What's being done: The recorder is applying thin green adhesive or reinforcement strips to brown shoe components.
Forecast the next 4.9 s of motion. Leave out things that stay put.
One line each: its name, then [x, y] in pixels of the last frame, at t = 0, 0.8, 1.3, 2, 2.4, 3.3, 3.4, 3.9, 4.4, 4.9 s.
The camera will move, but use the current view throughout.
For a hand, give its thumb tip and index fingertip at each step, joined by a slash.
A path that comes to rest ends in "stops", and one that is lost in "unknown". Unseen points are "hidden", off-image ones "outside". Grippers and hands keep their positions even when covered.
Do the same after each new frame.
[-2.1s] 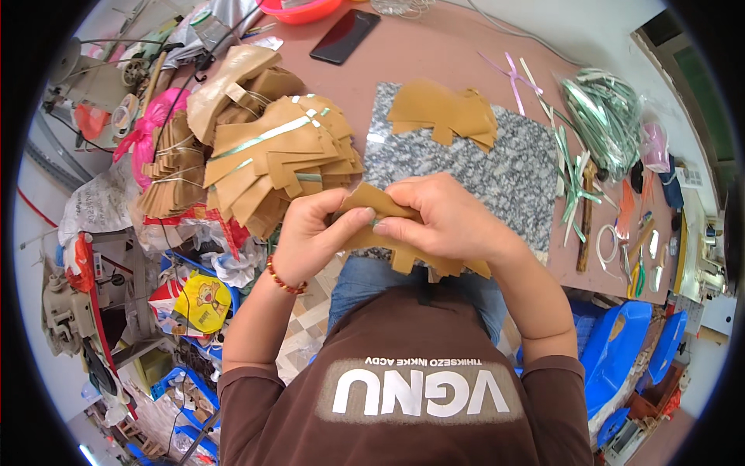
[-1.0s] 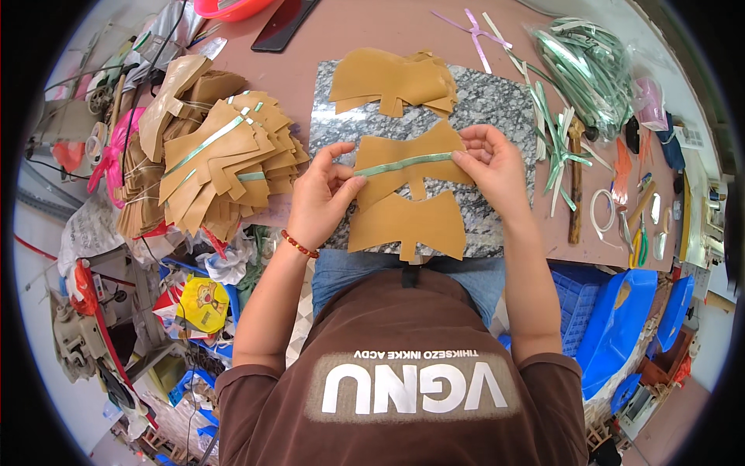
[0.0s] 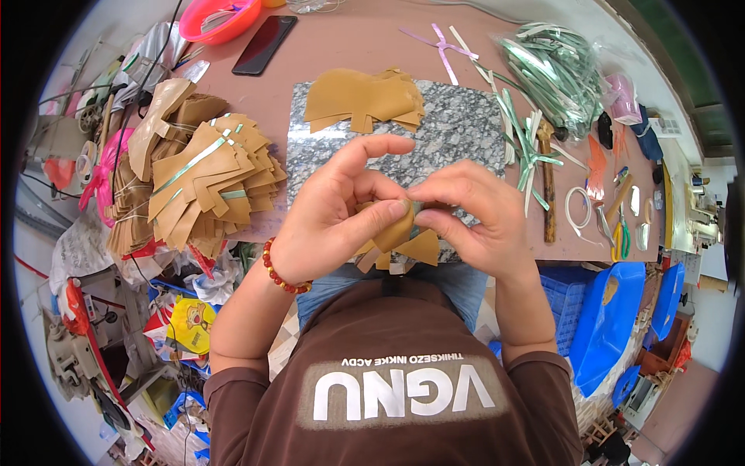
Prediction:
brown shoe piece: [396, 224] [458, 238] [454, 233] [460, 231] [465, 230] [452, 256] [456, 252] [223, 114] [192, 167] [192, 167]
thin green strip: [416, 206] [458, 243] [460, 246] [472, 227] [475, 222] [441, 262] [450, 260] [231, 109] [189, 163] [189, 163]
left hand: [403, 208]/[402, 148] [485, 199]/[487, 176] [476, 185]/[485, 169] [448, 260]/[463, 249] [450, 262]/[468, 242] [478, 206]/[490, 195] [487, 205]/[491, 195] [173, 151]/[147, 133] [376, 206]/[389, 184] [459, 169]/[457, 141]
right hand: [416, 223]/[413, 198] [475, 277]/[482, 277] [471, 273]/[476, 270] [492, 212]/[496, 210] [487, 208]/[491, 206] [514, 220]/[521, 214] [525, 226]/[530, 221] [529, 215]/[533, 212] [516, 108]/[519, 107] [515, 102]/[516, 100]

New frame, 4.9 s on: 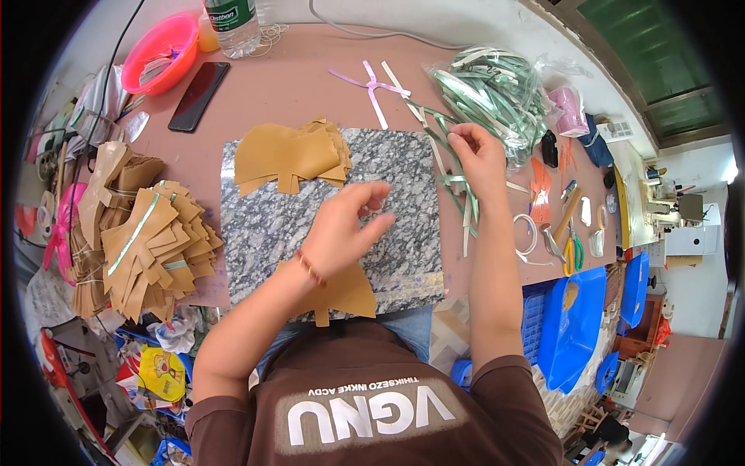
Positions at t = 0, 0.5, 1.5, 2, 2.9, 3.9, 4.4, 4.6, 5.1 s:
brown shoe piece: [332, 291] [332, 291] [332, 291] [332, 291] [332, 291] [337, 286] [229, 349] [117, 226] [140, 236]
brown shoe piece: hidden hidden hidden hidden hidden hidden [323, 287] [309, 295] [309, 295]
thin green strip: [448, 128] [558, 148] [310, 286] [317, 287] [329, 280] [347, 284] [174, 236] [115, 214] [139, 232]
bunch of loose green strips: [456, 181] [441, 184] [436, 184] [436, 184] [436, 184] [436, 184] [436, 184] [436, 184] [426, 166]
left hand: [389, 220]/[386, 191] [426, 162]/[419, 167] [284, 323]/[276, 317] [287, 318]/[284, 306] [272, 314]/[276, 300] [325, 284]/[331, 268] [211, 287]/[207, 301] [101, 231]/[90, 212] [433, 222]/[442, 186]
right hand: [449, 138]/[450, 135] [562, 150]/[559, 135] [300, 290]/[308, 290] [305, 291]/[314, 289] [372, 280]/[378, 272] [370, 270]/[364, 254] [376, 281]/[356, 273] [378, 270]/[364, 257] [430, 172]/[434, 164]

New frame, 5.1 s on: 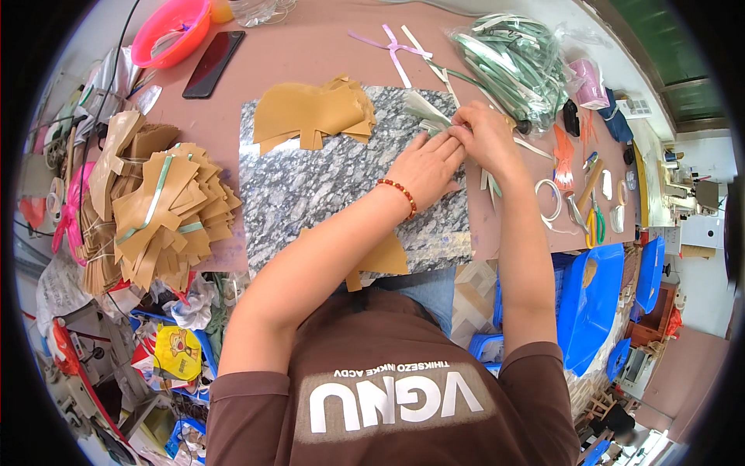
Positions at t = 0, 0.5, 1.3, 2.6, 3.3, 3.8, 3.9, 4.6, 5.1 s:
thin green strip: [436, 113] [467, 125] [379, 223] [364, 312] [338, 285] [336, 300] [323, 298] [315, 264] [331, 261]
bunch of loose green strips: [448, 126] [460, 138] stops
left hand: [457, 182]/[465, 146] [451, 192]/[453, 138] [396, 252]/[402, 261] [344, 296]/[361, 316] [288, 292]/[287, 281] [323, 314]/[317, 304] [319, 310]/[314, 301] [304, 299]/[299, 293] [315, 298]/[309, 276]
right hand: [453, 132]/[456, 124] [485, 154]/[485, 143] [443, 204]/[441, 188] [414, 303]/[387, 326] [340, 287]/[345, 287] [330, 310]/[330, 299] [327, 298]/[328, 290] [322, 261]/[331, 260] [355, 257]/[363, 254]

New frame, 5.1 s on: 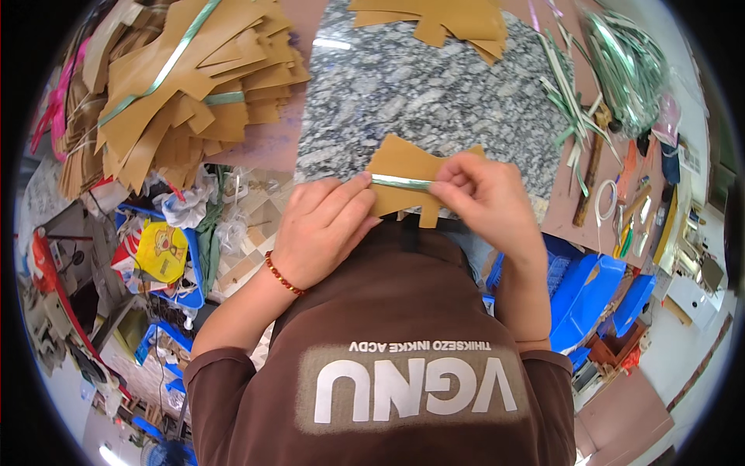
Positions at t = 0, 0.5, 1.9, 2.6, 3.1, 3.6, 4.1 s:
brown shoe piece: [161, 82] [161, 82] [161, 82] [161, 82] [161, 82] [161, 82] [172, 63]
brown shoe piece: [421, 178] [421, 178] [440, 180] [101, 175] [222, 138] [205, 145] [193, 147]
thin green strip: [161, 76] [161, 76] [161, 76] [161, 76] [161, 76] [161, 76] [171, 63]
thin green strip: [403, 183] [429, 179] [456, 183] hidden hidden hidden hidden
left hand: [365, 222]/[373, 194] [356, 210]/[362, 187] [434, 185]/[449, 163] [112, 100]/[104, 93] [321, 82]/[343, 44] [152, 161]/[145, 123] [155, 89]/[104, 69]
right hand: [435, 187]/[442, 185] [491, 183]/[491, 181] [499, 186]/[505, 184] [491, 190]/[473, 174] [522, 80]/[522, 67] [239, 160]/[210, 110] [233, 136]/[224, 123]

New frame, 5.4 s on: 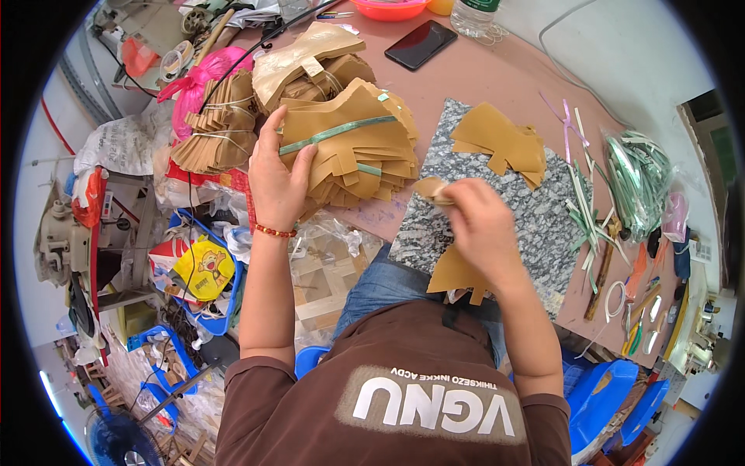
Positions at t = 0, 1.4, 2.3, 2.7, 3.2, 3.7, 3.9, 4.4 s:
brown shoe piece: [335, 134] [460, 253] [446, 221] [449, 215] [441, 226] [434, 227] stops
brown shoe piece: [433, 190] [512, 182] stops
thin green strip: [335, 130] [458, 254] [442, 221] [449, 214] [450, 216] [430, 224] [426, 227] [418, 237]
left hand: [306, 147]/[283, 108] [436, 243]/[427, 206] [409, 239]/[398, 205] [414, 243]/[401, 199] [417, 243]/[399, 202] [392, 254]/[374, 220] [390, 259]/[374, 227] [396, 245]/[381, 220]
right hand: [451, 207]/[449, 196] [492, 271]/[493, 249] [431, 246]/[433, 233] [426, 243]/[434, 234] [463, 209]/[470, 211] [441, 222]/[439, 227] [429, 230]/[433, 228] [425, 231]/[433, 230]

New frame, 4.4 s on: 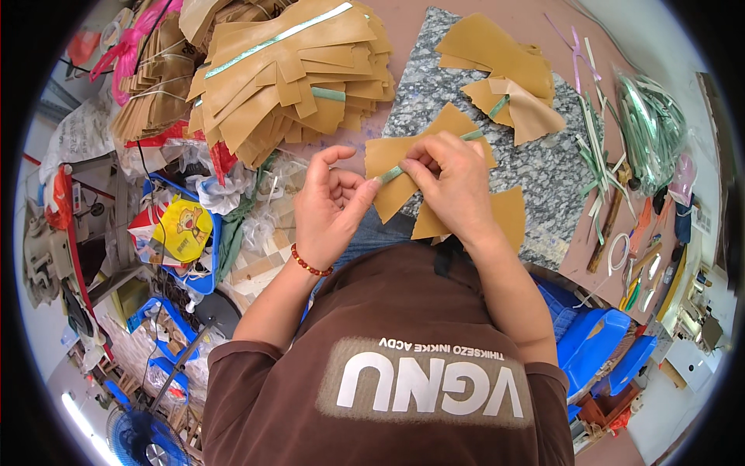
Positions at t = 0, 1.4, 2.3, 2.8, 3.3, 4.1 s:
brown shoe piece: [419, 161] [429, 155] [236, 55] stops
brown shoe piece: [512, 106] [512, 108] [517, 106] [505, 144] [450, 156] [407, 154]
thin green strip: [398, 171] [435, 150] [235, 49] stops
thin green strip: [498, 107] [494, 107] [528, 134] [552, 155] [458, 148] hidden
left hand: [370, 184]/[350, 154] [395, 166]/[393, 125] [489, 117]/[510, 110] [431, 178]/[458, 170] [373, 203]/[391, 196] [400, 144]/[377, 99]
right hand: [406, 165]/[416, 163] [525, 145]/[534, 135] [514, 141]/[526, 133] [569, 119]/[571, 115] [492, 100]/[493, 98] [389, 189]/[421, 118]

